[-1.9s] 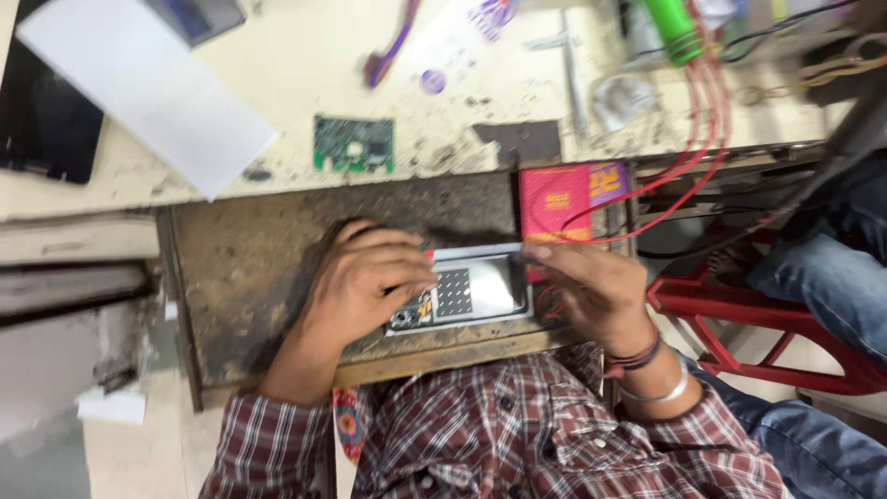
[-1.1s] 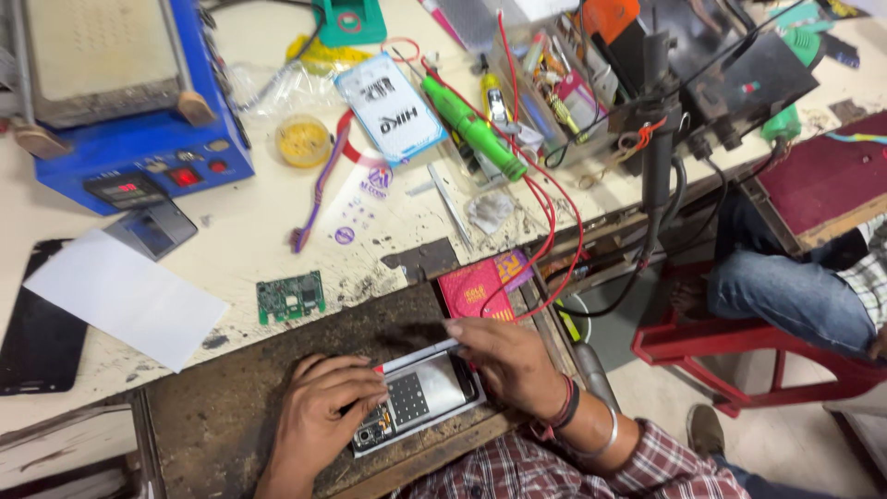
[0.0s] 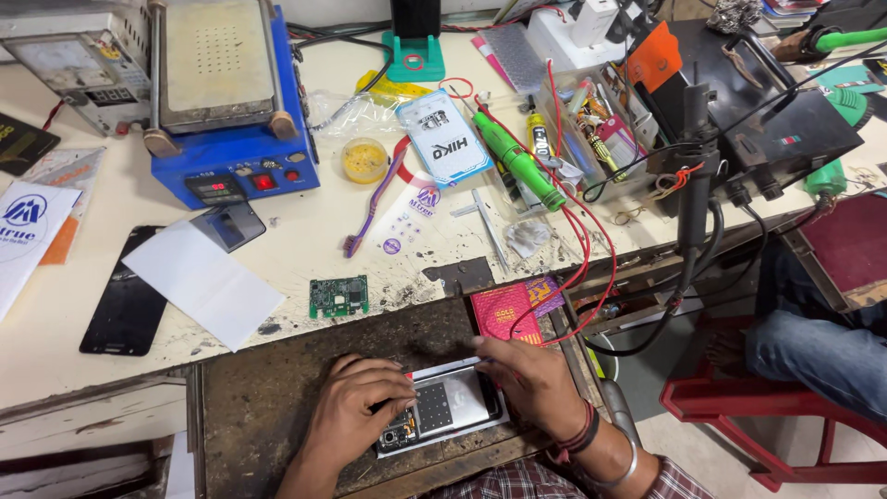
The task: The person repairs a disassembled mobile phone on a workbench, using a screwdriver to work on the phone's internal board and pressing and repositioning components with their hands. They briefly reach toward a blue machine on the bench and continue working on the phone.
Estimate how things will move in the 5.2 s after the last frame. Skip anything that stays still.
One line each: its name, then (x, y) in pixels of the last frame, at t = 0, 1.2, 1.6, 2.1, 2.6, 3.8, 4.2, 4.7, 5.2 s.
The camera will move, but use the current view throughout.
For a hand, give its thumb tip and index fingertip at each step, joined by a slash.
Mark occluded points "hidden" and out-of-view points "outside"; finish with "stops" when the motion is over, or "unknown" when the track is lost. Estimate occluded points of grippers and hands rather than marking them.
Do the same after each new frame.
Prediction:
blue precision screwdriver: hidden (450, 404) (442, 424) (484, 436) (526, 411) (501, 388) (492, 392) (494, 395) (499, 394)
left hand: (408, 403)/(410, 394) (414, 423)/(408, 410) (412, 429)/(406, 420) (426, 465)/(418, 427) (422, 468)/(417, 441) (409, 435)/(410, 423) (338, 375)/(342, 361) (269, 220)/(246, 171) (264, 235)/(251, 189)
right hand: (484, 367)/(478, 339) (436, 406)/(454, 379) (432, 425)/(446, 401) (479, 440)/(497, 418) (515, 411)/(537, 387) (492, 393)/(490, 366) (497, 398)/(488, 365) (502, 402)/(492, 368) (498, 401)/(495, 368)

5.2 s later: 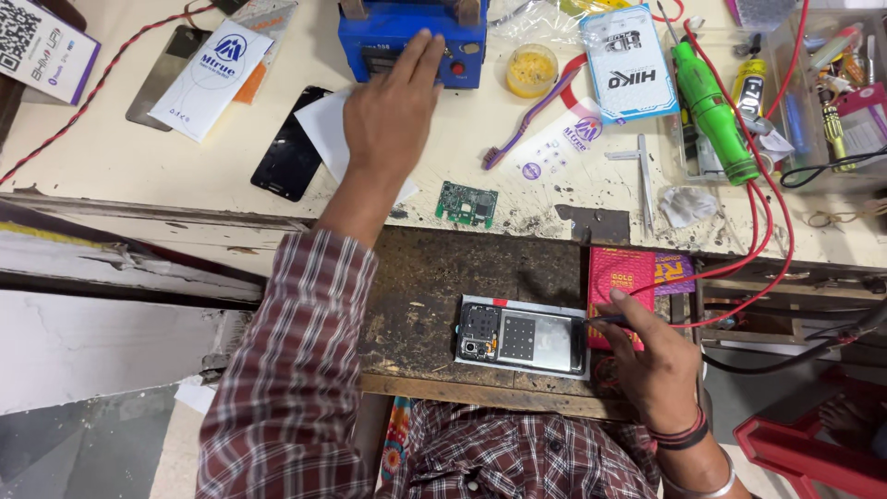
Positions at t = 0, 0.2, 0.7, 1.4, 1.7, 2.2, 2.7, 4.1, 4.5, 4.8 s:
blue precision screwdriver: (610, 319) (610, 320) (613, 326) (651, 358) (637, 354) (623, 332) (616, 339) (630, 334) (538, 301) (523, 292)
left hand: (437, 78)/(443, 20) (474, 209)/(477, 190) (503, 383)/(515, 305) (514, 381)/(515, 313) (516, 379)/(516, 314) (522, 371)/(524, 308) (522, 377)/(520, 310) (460, 298)/(463, 283) (434, 286)/(447, 268) (440, 290)/(453, 261)
right hand: (603, 326)/(618, 291) (604, 327)/(615, 293) (603, 333)/(625, 298) (634, 354)/(640, 345) (634, 351)/(631, 340) (617, 339)/(622, 322) (606, 342)/(612, 325) (608, 332)/(614, 323) (527, 306)/(528, 292) (512, 298)/(511, 286)

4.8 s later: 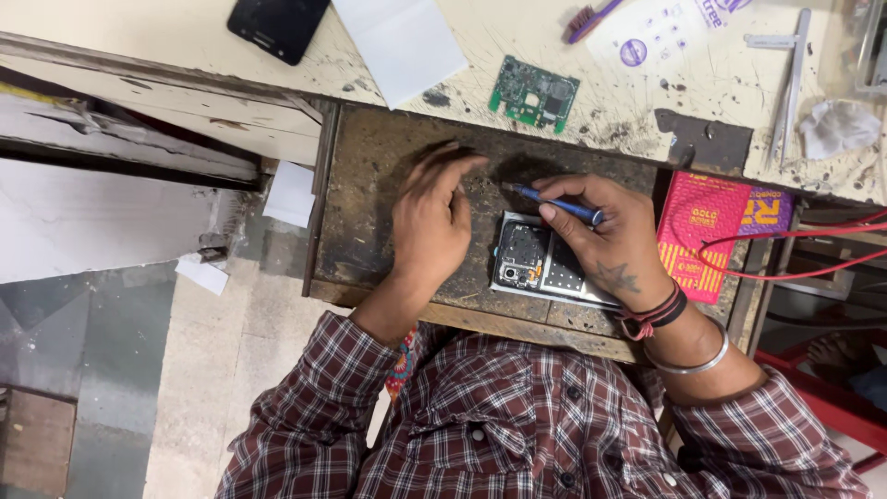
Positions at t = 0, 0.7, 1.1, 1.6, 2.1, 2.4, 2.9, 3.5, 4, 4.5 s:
blue precision screwdriver: (557, 204) (590, 207) (586, 216) (589, 213) (597, 217) (601, 219) (623, 244) (566, 292) hidden hidden
left hand: (458, 189)/(478, 156) (519, 215)/(512, 178) (518, 213)/(513, 199) (517, 212)/(511, 203) (521, 218)/(513, 213) (526, 217)/(529, 213) (538, 238)/(545, 228) (547, 250)/(554, 238) (541, 242)/(556, 236) (545, 233)/(555, 225)
right hand: (543, 209)/(545, 194) (584, 215)/(586, 201) (581, 223)/(584, 211) (585, 219)/(587, 208) (590, 221)/(591, 209) (599, 223)/(605, 212) (607, 252)/(642, 212) (552, 306)/(575, 277) (553, 314)/(546, 305) (557, 300)/(537, 296)

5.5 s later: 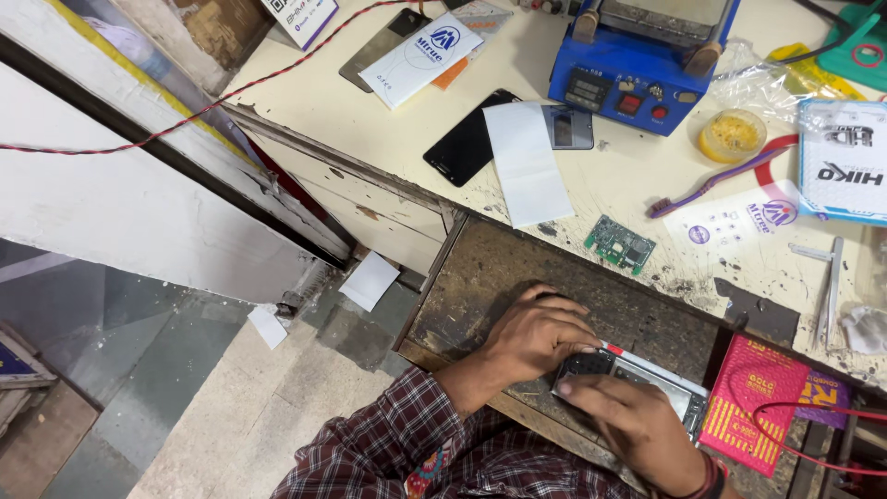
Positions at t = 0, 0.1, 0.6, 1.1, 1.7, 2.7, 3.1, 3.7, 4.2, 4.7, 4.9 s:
blue precision screwdriver: hidden hidden hidden (636, 358) (635, 356) (623, 358) (634, 381) (657, 376) (661, 376) stops
left hand: (590, 348)/(592, 348) (590, 349)/(594, 346) (592, 349)/(595, 344) (592, 352)/(591, 343) (593, 354)/(589, 343) (602, 355)/(594, 341) (602, 361)/(597, 349) (595, 384)/(595, 356) (595, 375)/(593, 363) stops
right hand: (581, 414)/(566, 382) (579, 406)/(570, 372) (585, 409)/(569, 385) (632, 362)/(668, 347) (624, 360)/(658, 344) (613, 362)/(638, 350) (614, 374)/(622, 358) (647, 380)/(696, 369) stops

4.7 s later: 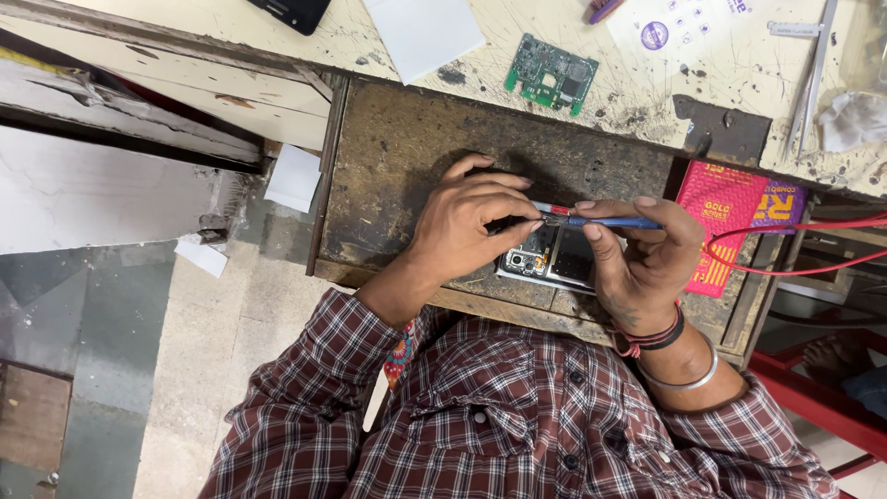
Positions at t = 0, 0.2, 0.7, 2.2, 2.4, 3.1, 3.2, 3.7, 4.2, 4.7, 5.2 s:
left hand: (535, 228)/(530, 217) (538, 231)/(533, 217) (540, 232)/(535, 217) (530, 210)/(537, 198) stops
right hand: (593, 227)/(644, 205) (593, 227)/(645, 207) (592, 230)/(644, 211) (591, 211)/(637, 187) (590, 213)/(636, 187) (591, 212)/(635, 184) (593, 211)/(637, 183) (596, 211)/(641, 185) (597, 213)/(640, 189) (591, 217)/(630, 196) (588, 218)/(627, 197)

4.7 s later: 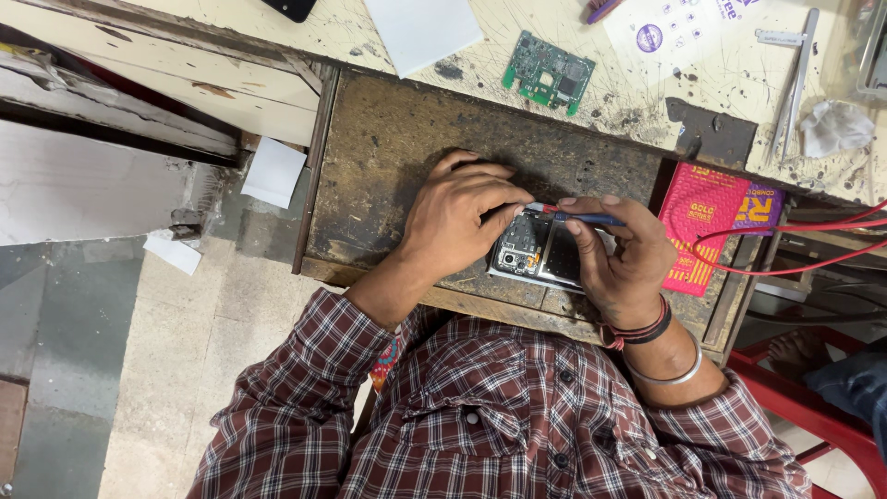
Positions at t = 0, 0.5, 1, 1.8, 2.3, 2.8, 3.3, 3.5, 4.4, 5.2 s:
blue precision screwdriver: (582, 218) (580, 217) (552, 218) (547, 211) (558, 203) (557, 198) (553, 202) (558, 197) (545, 169) (575, 165)
left hand: (521, 211)/(523, 199) (519, 213)/(523, 200) (520, 214)/(525, 202) (515, 211)/(521, 201) (513, 209)/(517, 197) (513, 208)/(518, 196) (513, 202)/(517, 186) (493, 175)/(495, 157) (458, 140)/(466, 121) (500, 179)/(498, 161)
right hand: (572, 218)/(608, 198) (570, 219)/(606, 200) (557, 226)/(561, 214) (544, 218)/(553, 184) (543, 211)/(559, 173) (542, 207)/(562, 162) (535, 212)/(553, 170) (549, 209)/(564, 162) (537, 173)/(565, 164) (572, 167)/(604, 151)

